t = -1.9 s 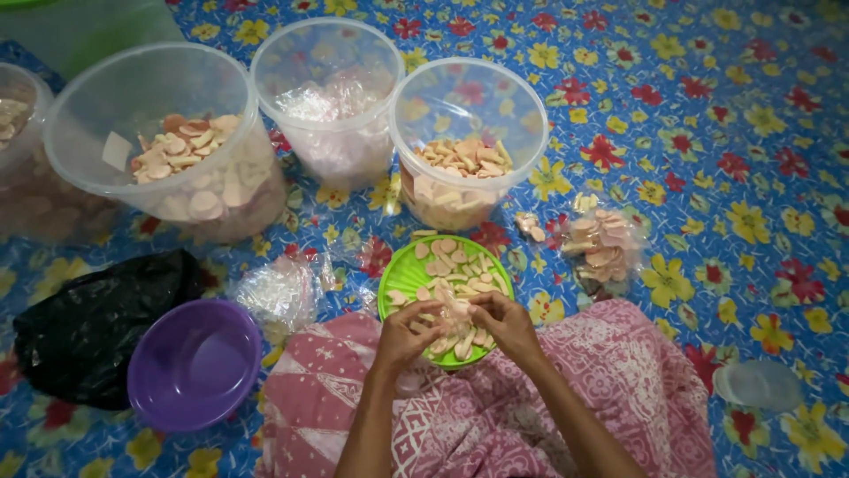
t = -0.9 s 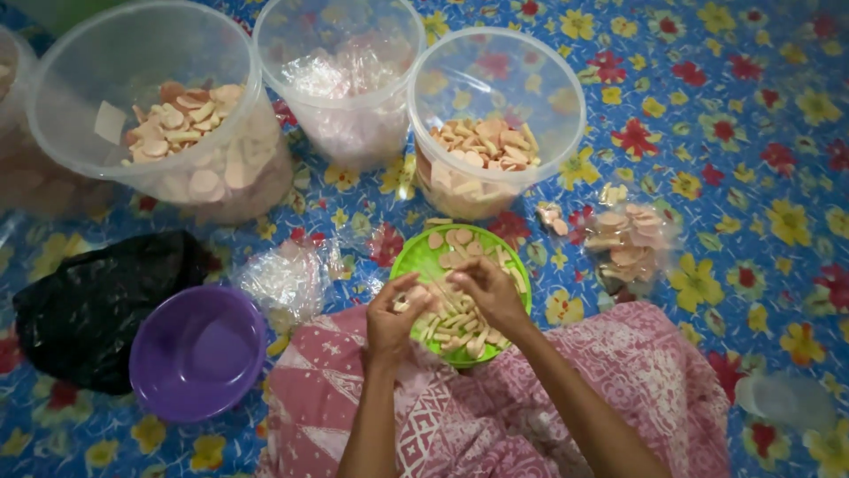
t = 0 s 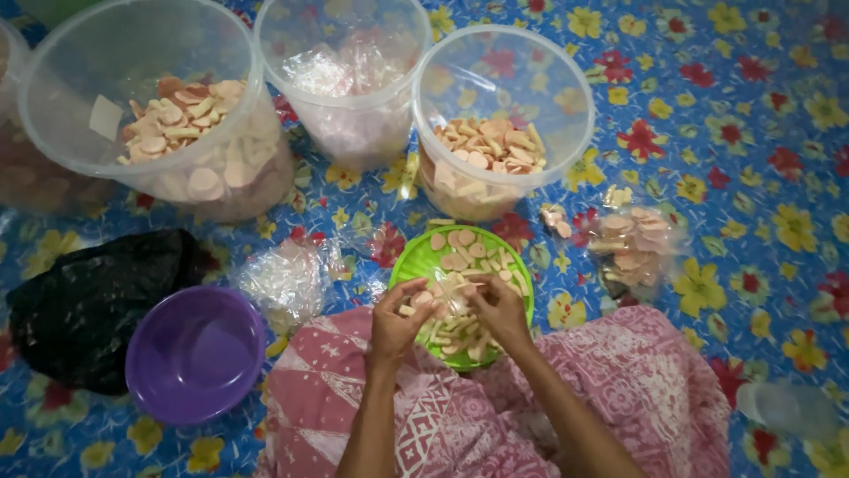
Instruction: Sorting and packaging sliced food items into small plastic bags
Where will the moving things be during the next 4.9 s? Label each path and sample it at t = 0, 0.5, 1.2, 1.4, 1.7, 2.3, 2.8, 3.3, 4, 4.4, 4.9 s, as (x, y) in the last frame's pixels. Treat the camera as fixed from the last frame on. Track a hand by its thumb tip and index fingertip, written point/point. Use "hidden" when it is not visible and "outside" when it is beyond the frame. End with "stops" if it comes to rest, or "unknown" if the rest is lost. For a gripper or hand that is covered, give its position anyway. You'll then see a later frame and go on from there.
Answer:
small clear plastic bag of food slices: (442, 299) (461, 321) (462, 334) (463, 342) (461, 335) (462, 336) (504, 279) (625, 235) hidden hidden hidden
pile of empty clear plastic bags: (285, 279) (285, 279) (285, 279) (285, 279) (285, 279) (285, 279) (285, 279) (281, 275) (337, 246) stops
left hand: (444, 306)/(428, 278) (459, 326)/(452, 297) (460, 328)/(451, 302) (461, 328)/(458, 318) (451, 315)/(451, 309) (464, 317)/(459, 319) (429, 292)/(428, 279) (309, 298)/(293, 283) (326, 279)/(324, 266) (388, 248)/(392, 241) (398, 224)/(402, 224)
right hand: (466, 293)/(469, 283) (479, 313)/(482, 304) (489, 328)/(476, 306) (489, 335)/(468, 315) (479, 332)/(483, 301) (470, 323)/(472, 315) (531, 280)/(526, 271) (639, 264)/(658, 247) (575, 308)/(572, 300) (569, 307)/(567, 299) (565, 305)/(560, 299)

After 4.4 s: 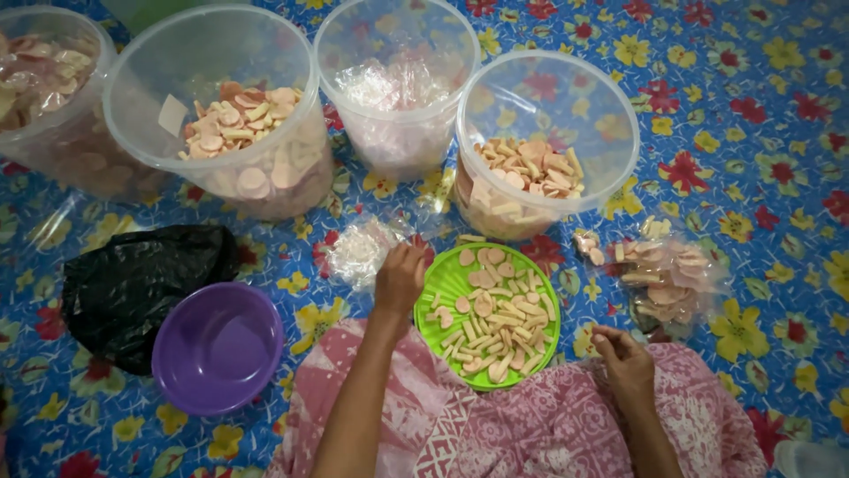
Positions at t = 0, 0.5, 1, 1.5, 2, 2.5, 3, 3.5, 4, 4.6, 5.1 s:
small clear plastic bag for food slices: hidden (430, 223) (487, 281) (507, 338) (523, 358) (512, 346) (511, 348) (504, 348) (483, 330) (491, 348) (501, 363)
left hand: (419, 259)/(423, 253) (428, 236)/(433, 236) (470, 298)/(474, 291) (513, 367)/(509, 367) (523, 380)/(516, 386) (527, 376)/(526, 376) (492, 343)/(492, 324) (508, 350)/(500, 330) (476, 323)/(468, 309) (481, 338)/(477, 323) (504, 362)/(501, 342)
right hand: (598, 337)/(595, 329) (593, 335)/(588, 328) (541, 342)/(536, 335) (519, 365)/(519, 355) (537, 375)/(534, 364) (539, 370)/(533, 358) (546, 363)/(533, 355) (522, 345)/(508, 329) (503, 357)/(499, 342) (523, 340)/(523, 332) (517, 353)/(514, 343)

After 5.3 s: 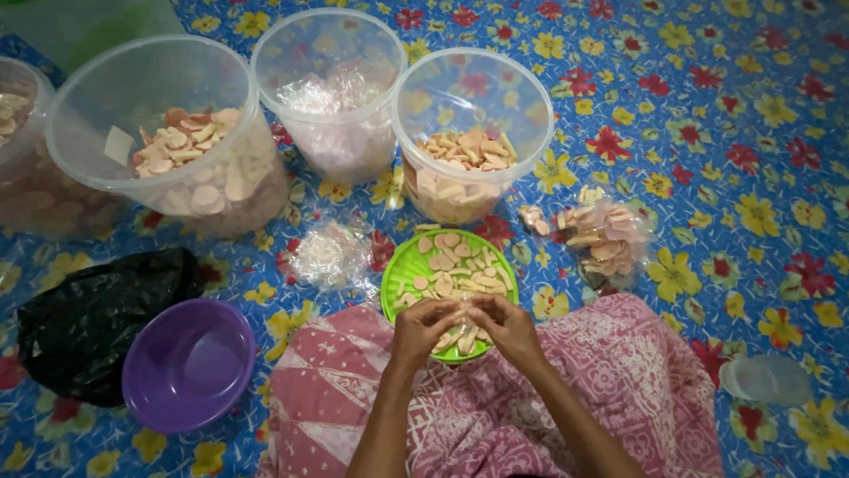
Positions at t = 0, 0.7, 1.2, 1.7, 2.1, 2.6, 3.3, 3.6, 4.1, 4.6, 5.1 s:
small clear plastic bag for food slices: (459, 325) (446, 303) (457, 304) (462, 314) (466, 316) (469, 317) (466, 309) (463, 312) (465, 317) (470, 336) (482, 320)
left hand: (463, 319)/(459, 302) (449, 307)/(441, 289) (454, 308)/(446, 290) (459, 316)/(455, 297) (467, 326)/(462, 304) (470, 326)/(467, 298) (457, 327)/(440, 271) (464, 324)/(456, 276) (472, 327)/(472, 308) (466, 329)/(467, 323) (480, 339)/(476, 313)
right hand: (469, 312)/(470, 300) (478, 352)/(467, 333) (484, 311)/(486, 300) (487, 312)/(487, 305) (481, 317)/(482, 304) (479, 319)/(488, 298) (489, 308)/(495, 292) (483, 309)/(488, 293) (482, 315)/(487, 293) (488, 330)/(487, 296) (496, 323)/(499, 295)

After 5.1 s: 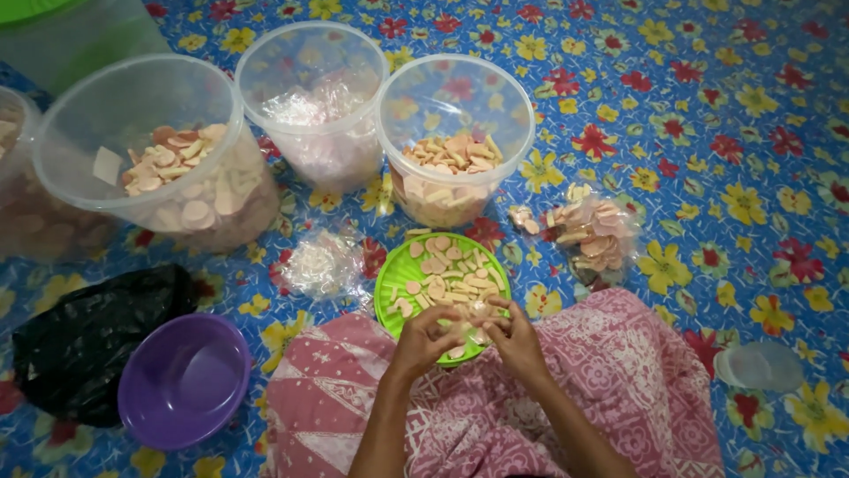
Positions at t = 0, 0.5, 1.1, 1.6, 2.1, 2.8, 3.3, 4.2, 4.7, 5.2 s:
small clear plastic bag for food slices: (471, 323) (450, 323) (450, 320) (465, 320) (462, 318) (449, 338) (448, 333) (462, 340) (455, 341) (486, 280)
left hand: (470, 342)/(465, 316) (450, 323)/(448, 308) (452, 317)/(451, 300) (462, 327)/(461, 307) (466, 334)/(460, 299) (460, 322)/(456, 305) (450, 309)/(445, 308) (465, 316)/(464, 310) (458, 318)/(454, 328) (416, 297)/(422, 292)
right hand: (486, 325)/(487, 297) (502, 301)/(502, 285) (489, 305)/(490, 296) (481, 311)/(485, 303) (478, 313)/(482, 308) (471, 320)/(467, 313) (455, 334)/(457, 317) (466, 329)/(470, 315) (466, 335)/(469, 332) (511, 281)/(511, 269)

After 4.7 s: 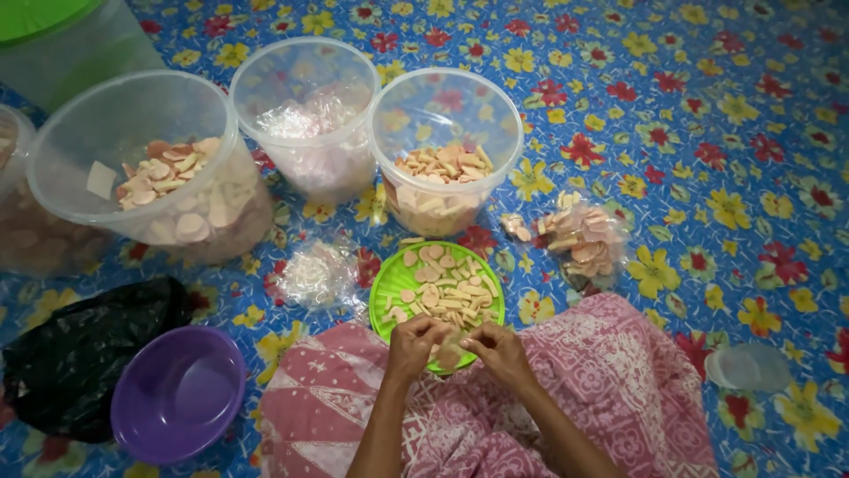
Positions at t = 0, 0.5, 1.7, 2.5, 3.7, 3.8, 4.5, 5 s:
small clear plastic bag for food slices: (450, 349) (480, 287) (536, 232) stops
small clear plastic bag: hidden hidden hidden (378, 283) (455, 319) stops
left hand: (452, 326)/(448, 335) (410, 306)/(416, 301) (328, 273)/(324, 277) (355, 287)/(361, 286) (436, 342)/(415, 303) (426, 337)/(408, 305) (453, 324)/(448, 322) (448, 326)/(441, 329)
right hand: (460, 343)/(463, 339) (504, 288)/(503, 277) (523, 291)/(523, 281) (498, 304)/(494, 294) (500, 321)/(498, 316) (496, 325)/(493, 319) (452, 336)/(458, 332) (473, 330)/(458, 333)

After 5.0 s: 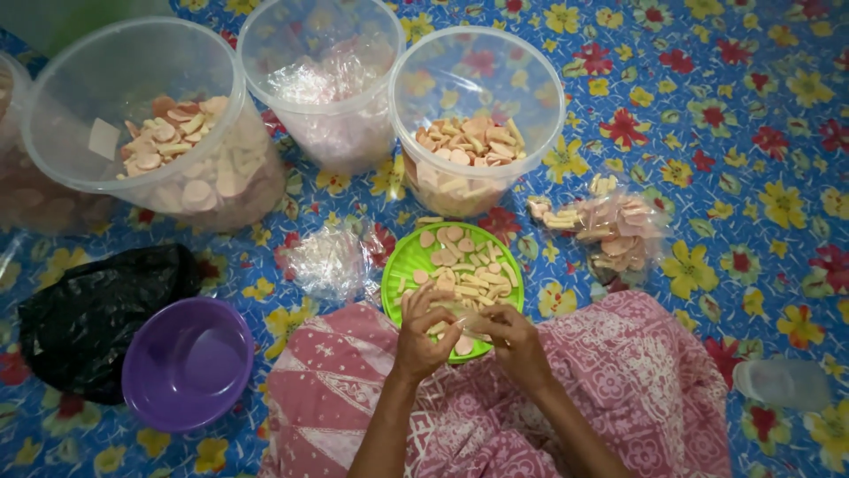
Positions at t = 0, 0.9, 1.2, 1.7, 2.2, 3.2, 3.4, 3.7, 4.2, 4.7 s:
small clear plastic bag: (462, 317) (470, 339) (462, 326) (438, 299) (437, 301) (458, 323) (456, 322) (458, 322) (460, 319) (454, 315)
pale yellow food sticks: hidden hidden hidden hidden (468, 294) (472, 328) (474, 320) (476, 320) (470, 317) (456, 314)
left hand: (460, 324)/(453, 327) (470, 354)/(466, 327) (451, 336)/(446, 321) (424, 305)/(418, 296) (426, 302)/(419, 292) (446, 334)/(444, 318) (441, 325)/(437, 312) (437, 323)/(434, 316) (444, 319)/(443, 315) (448, 317)/(442, 299)
right hand: (487, 328)/(471, 331) (482, 347)/(468, 342) (489, 337)/(479, 322) (477, 298)/(474, 293) (478, 301)/(475, 287) (486, 329)/(484, 319) (491, 325)/(490, 314) (491, 325)/(493, 314) (488, 321)/(487, 315) (475, 316)/(471, 304)

